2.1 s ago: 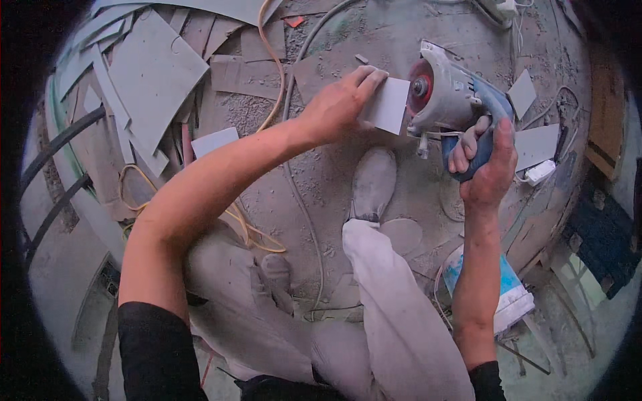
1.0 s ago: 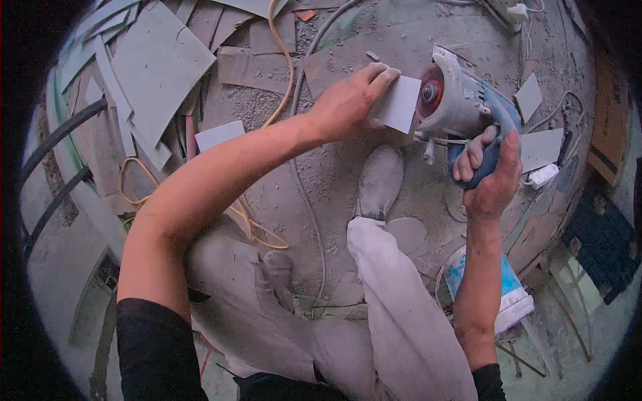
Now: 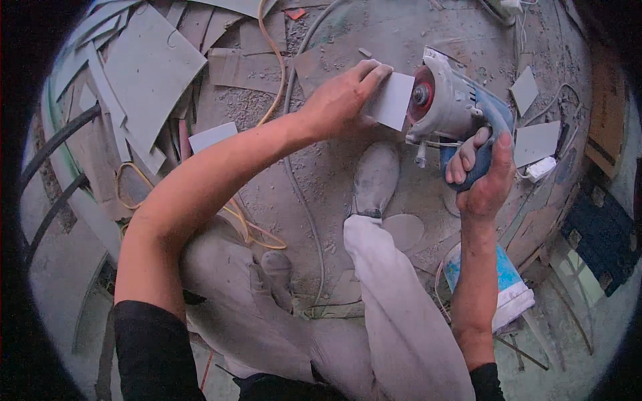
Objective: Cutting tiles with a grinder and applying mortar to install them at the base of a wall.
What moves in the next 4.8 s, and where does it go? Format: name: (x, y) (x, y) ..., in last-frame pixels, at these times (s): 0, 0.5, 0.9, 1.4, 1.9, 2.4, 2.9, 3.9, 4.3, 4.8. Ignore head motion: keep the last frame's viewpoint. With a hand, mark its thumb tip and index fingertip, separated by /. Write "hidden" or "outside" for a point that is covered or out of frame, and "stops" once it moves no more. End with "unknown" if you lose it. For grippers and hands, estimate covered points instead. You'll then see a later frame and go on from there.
handheld tile grinder with blue handle: (456, 108) (455, 113) (455, 116) (453, 119) (453, 121) (451, 126) (451, 129) (450, 131) (449, 132) (445, 133)
right hand: (510, 136)/(479, 139) (510, 143)/(477, 142) (509, 146)/(478, 145) (506, 148)/(475, 147) (507, 151)/(473, 150) (505, 156)/(473, 156) (505, 158)/(471, 158) (505, 161)/(471, 161) stops

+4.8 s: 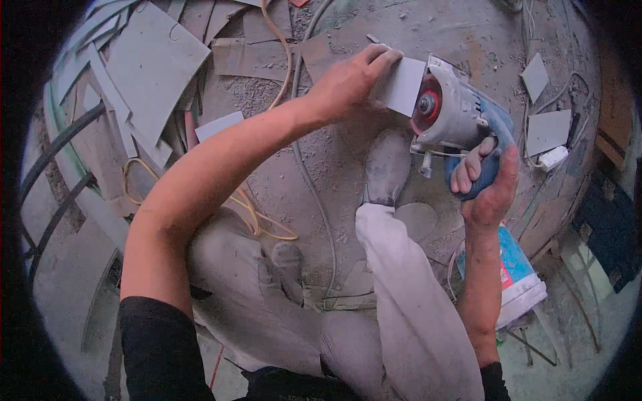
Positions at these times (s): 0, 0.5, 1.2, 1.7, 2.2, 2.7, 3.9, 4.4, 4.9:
handheld tile grinder with blue handle: (460, 116) (494, 116) (494, 94) (498, 90) (498, 90) (498, 90) hidden hidden hidden
small white tile with ribbed back: (401, 85) (395, 81) (232, 132) (245, 129) (184, 347) hidden outside outside outside
left hand: (383, 103)/(400, 54) (378, 104)/(395, 45) (232, 156)/(219, 103) (231, 138)/(232, 106) outside/(154, 273) unknown
right hand: (519, 148)/(484, 148) (550, 142)/(516, 123) (535, 93)/(524, 93) (552, 168)/(552, 158) outside/(536, 353) unknown

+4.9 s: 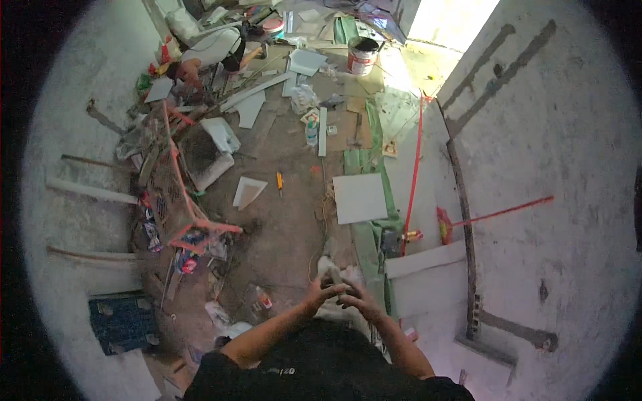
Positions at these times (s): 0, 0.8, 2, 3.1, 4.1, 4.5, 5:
small white tile with ribbed back: (334, 277) (335, 98) (412, 12) (476, 22) (454, 52) (465, 50) (448, 57)
small white tile with ribbed back: hidden hidden (444, 53) (458, 58) (447, 84) stops
left hand: (345, 284)/(335, 268) (341, 86)/(338, 94) (409, 8)/(413, 14) (477, 20)/(481, 29) (459, 51)/(454, 58) (469, 49)/(466, 56) (451, 59)/(449, 63)
right hand: (345, 293)/(345, 276) (343, 94)/(345, 98) (440, 46)/(444, 55) (458, 53)/(457, 61) (442, 78)/(439, 82) (428, 70)/(425, 72) (425, 59)/(422, 62)

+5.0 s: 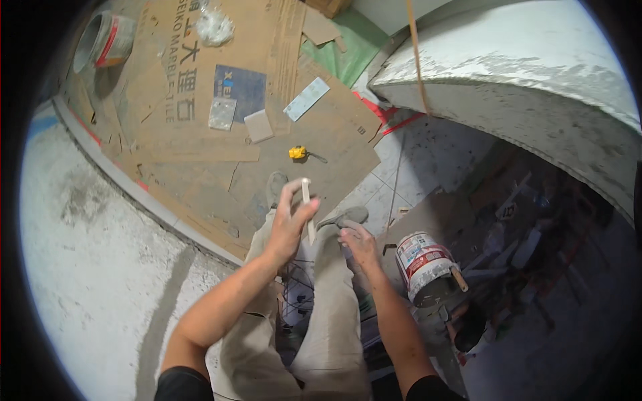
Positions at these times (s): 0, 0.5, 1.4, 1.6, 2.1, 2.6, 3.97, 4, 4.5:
small white tile with ribbed back: (308, 212) (380, 156) (376, 95) (379, 96) (377, 95) (374, 91) (377, 93) (376, 93) (380, 124)
left hand: (314, 197)/(310, 182) (389, 152)/(369, 139) (367, 90)/(365, 87) (366, 90)/(364, 86) (367, 89)/(363, 84) (365, 85)/(361, 80) (370, 89)/(365, 85) (370, 89)/(364, 84) (362, 107)/(371, 106)
right hand: (346, 231)/(347, 224) (381, 175)/(383, 175) (379, 140)/(382, 137) (370, 144)/(372, 142) (371, 138)/(372, 139) (369, 133)/(375, 134) (370, 132)/(373, 135) (370, 132)/(373, 134) (388, 144)/(383, 141)

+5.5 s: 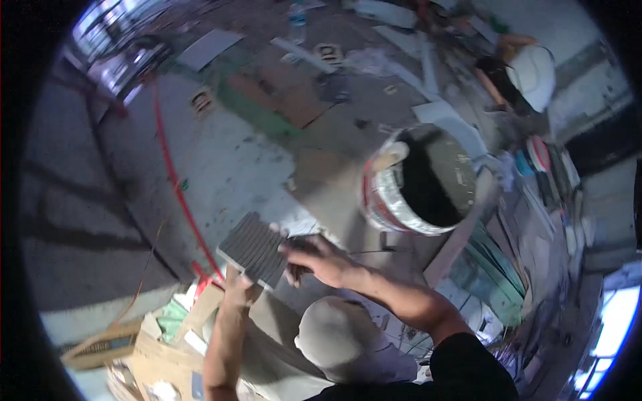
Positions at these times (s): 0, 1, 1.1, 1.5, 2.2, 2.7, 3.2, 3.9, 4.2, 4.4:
small white tile with ribbed back: (254, 251) (250, 262) (261, 253) (252, 274) (295, 242) (340, 210) (366, 179) (362, 170) (360, 166) (358, 166)
metal trowel with wooden handle: (389, 157) (443, 176) (448, 182) (425, 169) (429, 183) (431, 189) (460, 166) (433, 169) (426, 169) (479, 150)
left hand: (254, 279)/(270, 227) (232, 263)/(253, 250) (242, 255)/(263, 243) (240, 274)/(259, 260) (277, 244)/(293, 232) (333, 219)/(341, 198) (363, 198)/(363, 174) (359, 194)/(364, 165) (354, 190)/(364, 159) (346, 192)/(364, 151)
right hand: (287, 251)/(287, 260) (465, 199)/(462, 197) (459, 201)/(460, 194) (431, 189)/(441, 187) (426, 195)/(432, 193) (450, 185)/(456, 200) (493, 216)/(492, 217) (452, 238)/(462, 223) (451, 239)/(464, 220) (484, 234)/(498, 216)

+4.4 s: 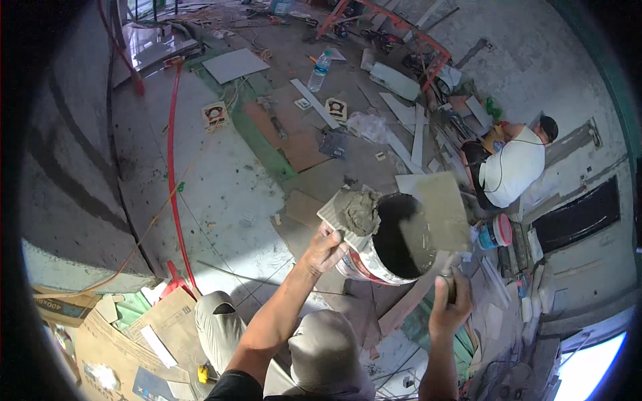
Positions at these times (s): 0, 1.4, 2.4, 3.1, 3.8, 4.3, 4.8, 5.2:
small white tile with ribbed back: (348, 216) (325, 220) (300, 275) (287, 277) (277, 263) (288, 261) (278, 268) (280, 267)
metal trowel with wooden handle: (443, 219) (372, 275) (367, 276) (341, 270) (338, 239) (347, 247) (315, 250) (311, 249)
left hand: (337, 233)/(354, 205) (313, 233)/(332, 207) (275, 260)/(308, 262) (263, 265)/(291, 263) (253, 257)/(279, 251) (263, 261)/(276, 250) (252, 262)/(279, 256) (255, 261)/(281, 256)
right hand: (438, 281)/(451, 269) (399, 320)/(392, 315) (398, 307)/(395, 308) (378, 291)/(372, 298) (374, 265)/(371, 262) (361, 267)/(361, 263) (346, 276)/(343, 280) (340, 276)/(337, 279)

